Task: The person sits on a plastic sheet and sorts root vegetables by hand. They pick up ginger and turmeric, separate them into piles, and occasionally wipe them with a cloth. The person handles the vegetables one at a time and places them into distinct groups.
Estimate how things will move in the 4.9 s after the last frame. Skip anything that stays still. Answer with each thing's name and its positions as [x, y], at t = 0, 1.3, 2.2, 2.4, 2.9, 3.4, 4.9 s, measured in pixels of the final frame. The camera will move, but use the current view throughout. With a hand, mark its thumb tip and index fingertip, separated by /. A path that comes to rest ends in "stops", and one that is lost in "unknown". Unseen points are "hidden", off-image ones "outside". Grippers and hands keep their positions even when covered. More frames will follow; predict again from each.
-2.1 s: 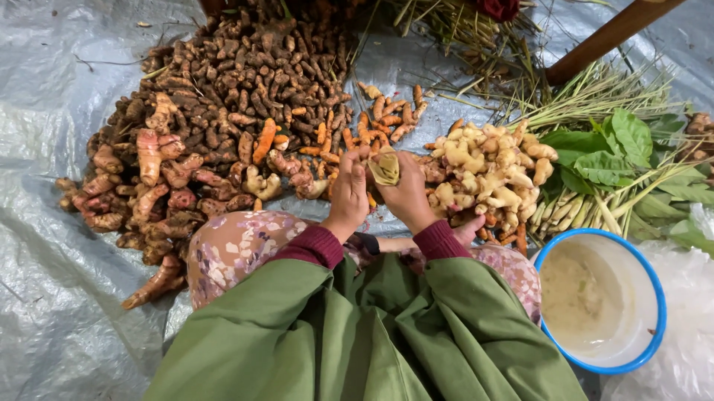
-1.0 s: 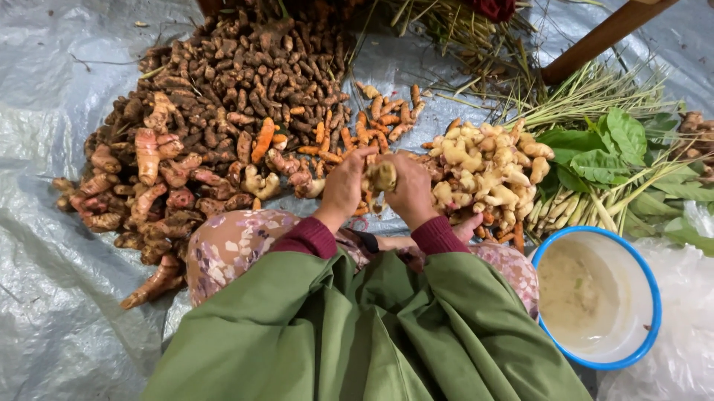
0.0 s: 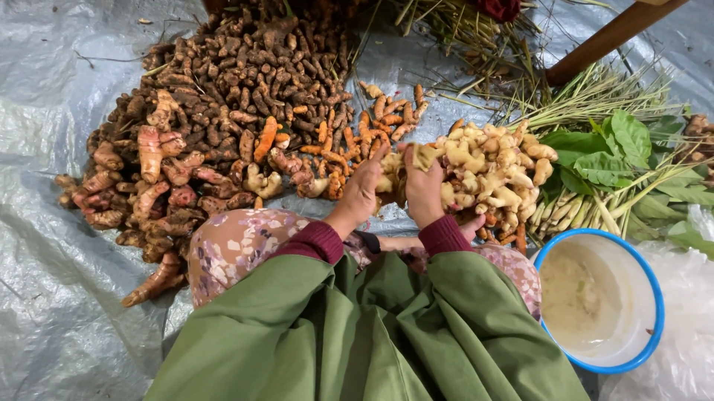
yellowish-olive wiping cloth: [417, 159] [398, 171] [398, 169] [406, 169] [407, 165] [411, 163] [381, 183]
small knobby ginger piece: [389, 170] [362, 156] [375, 154] [380, 158] [376, 162] [383, 180] hidden
left hand: [374, 169]/[385, 145] [373, 162]/[354, 155] [368, 159]/[376, 147] [375, 161]/[382, 150] [364, 152]/[365, 143] [358, 155]/[366, 146] [354, 156]/[362, 127]
right hand: [410, 150]/[402, 150] [404, 150]/[385, 143] [384, 160]/[388, 153] [392, 161]/[401, 152] [403, 151]/[392, 138] [408, 150]/[388, 153] [369, 183]/[370, 165]

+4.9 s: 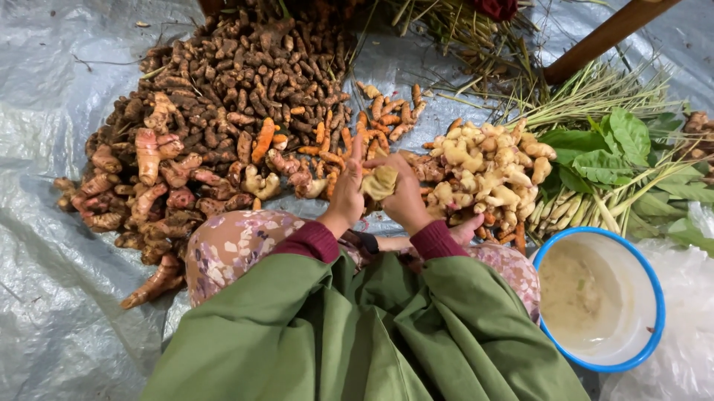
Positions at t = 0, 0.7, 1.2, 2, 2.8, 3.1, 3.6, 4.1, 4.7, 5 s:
yellowish-olive wiping cloth: [380, 183] [413, 174] [561, 167] [546, 162] [432, 157] [371, 176] [403, 161] [377, 170] [414, 164] [379, 171]
elongated pale ginger piece: [316, 187] [316, 187] hidden hidden [347, 153] [362, 167] [386, 188] [382, 181] [377, 172] [367, 192]
left hand: [352, 155]/[360, 127] [376, 177]/[373, 125] [348, 147]/[345, 127] [324, 187]/[319, 185] [333, 127]/[351, 137] [345, 155]/[379, 167] [374, 173]/[383, 206] [354, 161]/[369, 151] [363, 154]/[359, 131] [351, 153]/[380, 169]
right hand: [369, 183]/[369, 164] [399, 185]/[396, 179] [556, 160]/[564, 157] [581, 145]/[575, 147] [439, 134]/[444, 125] [372, 172]/[366, 146] [403, 156]/[422, 135] [375, 183]/[375, 145] [425, 142]/[416, 137] [381, 169]/[376, 146]

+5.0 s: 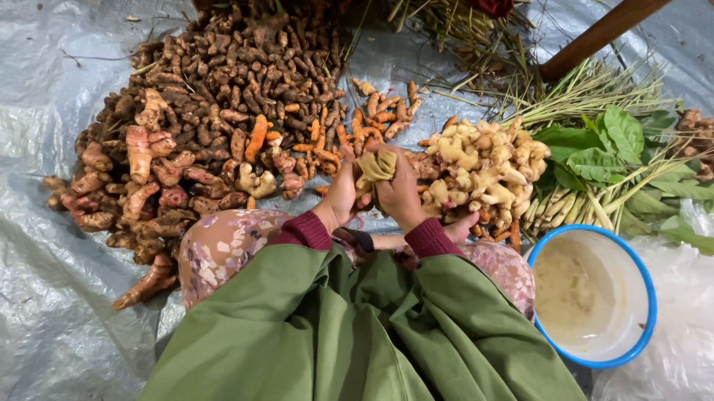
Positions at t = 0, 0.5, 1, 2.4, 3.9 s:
yellowish-olive wiping cloth: [376, 168] [414, 153] [385, 164] [414, 164] [416, 185]
elongated pale ginger piece: [364, 189] [392, 182] [367, 161] [396, 175] [389, 171]
left hand: [347, 150]/[377, 166] [403, 186]/[397, 151] [375, 166]/[378, 162] [396, 188]/[392, 187] [366, 153]/[370, 142]
right hand: [378, 166]/[372, 142] [408, 153]/[413, 142] [379, 162]/[383, 136] [412, 151]/[414, 150] [400, 169]/[401, 163]

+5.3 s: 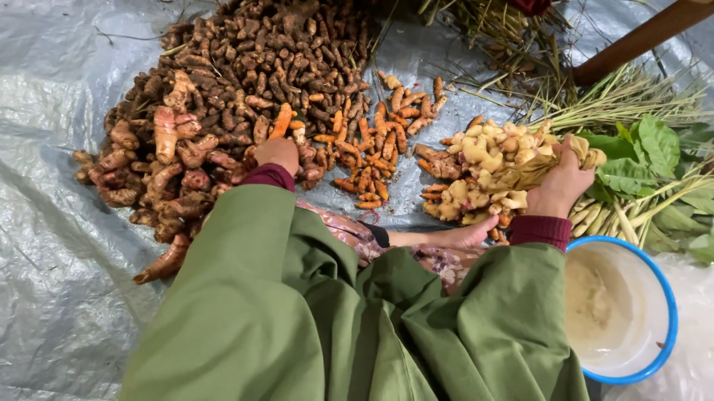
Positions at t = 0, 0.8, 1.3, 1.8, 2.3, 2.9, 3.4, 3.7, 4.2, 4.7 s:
yellowish-olive wiping cloth: [543, 165] [518, 154] [454, 158] [406, 166] [426, 178] [385, 169] [405, 195] [394, 185] [396, 158] [378, 171]
large branched ginger piece: hidden [317, 99] [387, 159] [389, 166] [398, 188] [397, 187] [397, 186] [383, 172] [373, 176] [361, 180]
left hand: [288, 159]/[285, 165] [318, 125]/[307, 90] [370, 146]/[377, 137] [385, 177]/[389, 154] [376, 180]/[391, 177] [362, 164]/[372, 197] [401, 195]/[378, 199] [375, 158]/[363, 143] [372, 161]/[378, 140] [326, 139]/[369, 168]
right hand: [569, 139]/[576, 147] [560, 138]/[543, 139] [467, 134]/[461, 114] [397, 161]/[403, 165] [423, 142]/[419, 157] [371, 179]/[385, 132] [407, 148]/[400, 164] [400, 156]/[381, 142] [405, 159]/[418, 131] [366, 179]/[379, 135]

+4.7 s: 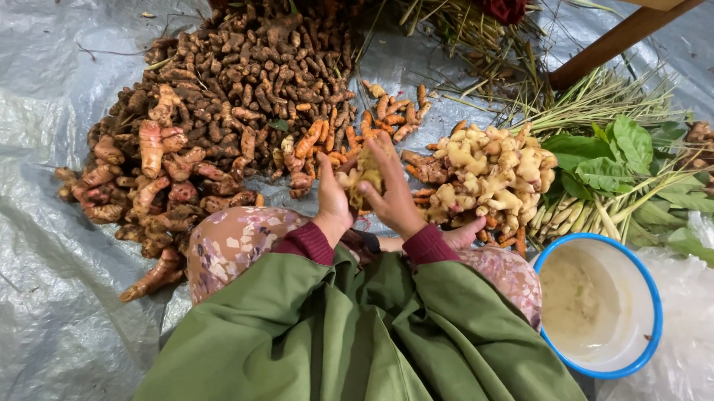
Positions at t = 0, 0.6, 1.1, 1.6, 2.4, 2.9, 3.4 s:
yellowish-olive wiping cloth: [368, 173] [401, 175] [385, 171] [397, 175] [399, 191] [399, 173] [410, 173]
large branched ginger piece: [351, 182] [376, 201] [367, 168] [373, 185] [382, 182] [384, 158] [386, 168]
left hand: [315, 142]/[359, 169] [358, 150]/[381, 193] [361, 150]/[363, 152] [374, 162]/[374, 163] [377, 163]/[377, 170] [386, 163]/[378, 143] [393, 181]/[386, 163]
right hand: [357, 181]/[368, 138] [407, 148]/[400, 153] [370, 174]/[388, 140] [411, 154]/[404, 158] [393, 151]/[388, 160] [398, 160]/[396, 148] [439, 140]/[403, 145]

